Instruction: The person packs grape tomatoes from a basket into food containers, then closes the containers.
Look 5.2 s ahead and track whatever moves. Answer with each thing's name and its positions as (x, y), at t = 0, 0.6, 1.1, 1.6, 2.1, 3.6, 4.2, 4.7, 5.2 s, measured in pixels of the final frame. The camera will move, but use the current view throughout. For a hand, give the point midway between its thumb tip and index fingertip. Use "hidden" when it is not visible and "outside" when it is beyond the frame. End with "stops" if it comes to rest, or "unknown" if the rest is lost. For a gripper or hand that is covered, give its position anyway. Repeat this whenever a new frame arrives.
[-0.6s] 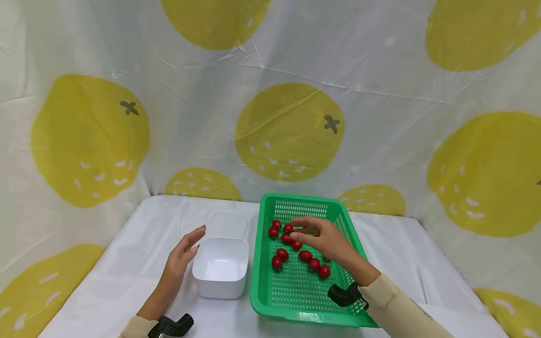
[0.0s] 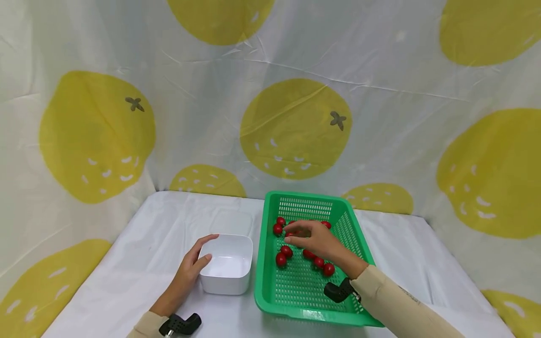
red grape tomato: (281, 260) (281, 260) (277, 263) (277, 265) hidden (277, 241) (262, 237) (244, 239) (241, 243)
right hand: (291, 237) (286, 253) (282, 261) (281, 266) unknown

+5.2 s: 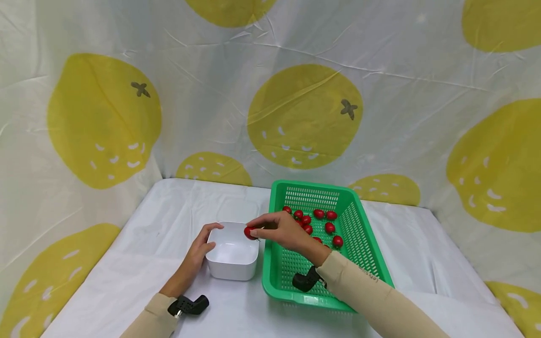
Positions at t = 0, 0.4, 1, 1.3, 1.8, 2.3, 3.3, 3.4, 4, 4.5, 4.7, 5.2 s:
red grape tomato: (251, 233) (251, 234) (220, 259) stops
right hand: (255, 231) (255, 232) (256, 231) (255, 231) (256, 228) (267, 227) (292, 224) (294, 225) (293, 232) (293, 237) (293, 240) (294, 248)

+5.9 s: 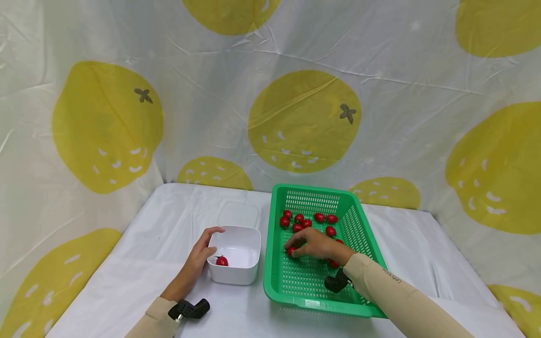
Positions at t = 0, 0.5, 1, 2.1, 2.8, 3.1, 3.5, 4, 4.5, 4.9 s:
red grape tomato: (292, 252) (291, 245) (289, 239) (274, 230) (256, 230) (255, 232) (256, 235) (237, 253) stops
right hand: (294, 252) (293, 246) (292, 239) (279, 229) (260, 228) (260, 232) (259, 233) (260, 233) (260, 229) (272, 227)

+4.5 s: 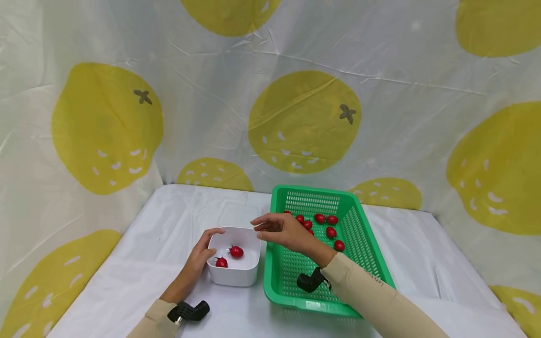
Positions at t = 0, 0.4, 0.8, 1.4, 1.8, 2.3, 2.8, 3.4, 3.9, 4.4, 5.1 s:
red grape tomato: hidden hidden hidden (317, 247) (317, 247) (317, 247) (315, 248) (313, 248) (311, 245) (304, 240) (292, 231)
right hand: (260, 230) (272, 228) (287, 230) (304, 232) (313, 234) (318, 241) (319, 247) (317, 249) (315, 245) (308, 240) (296, 232)

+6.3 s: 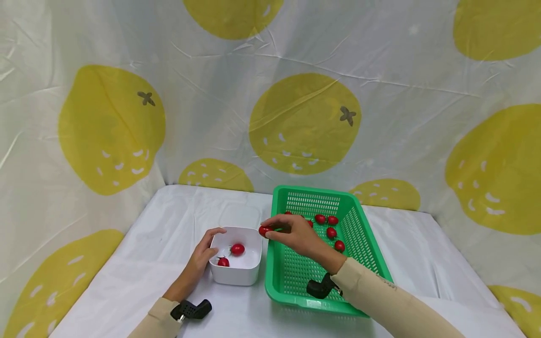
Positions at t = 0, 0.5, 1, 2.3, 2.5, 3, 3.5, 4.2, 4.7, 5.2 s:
red grape tomato: (265, 231) (257, 234) (257, 236) (232, 258) stops
right hand: (269, 231) (262, 233) (262, 235) (264, 230) (270, 225) (287, 221) (299, 218) (311, 219) (312, 222) (313, 226)

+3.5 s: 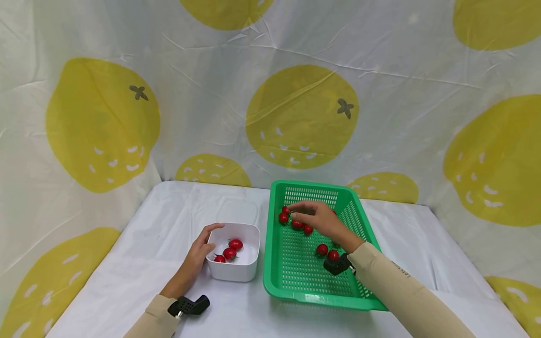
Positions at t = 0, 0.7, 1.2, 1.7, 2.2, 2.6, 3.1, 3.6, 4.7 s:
red grape tomato: (308, 229) (308, 229) (308, 229) (308, 229) (308, 230) (307, 230) (306, 229) (304, 224) (282, 221)
right hand: (296, 214) (309, 214) (310, 217) (311, 222) (310, 227) (310, 231) (310, 228) (307, 223) (287, 220)

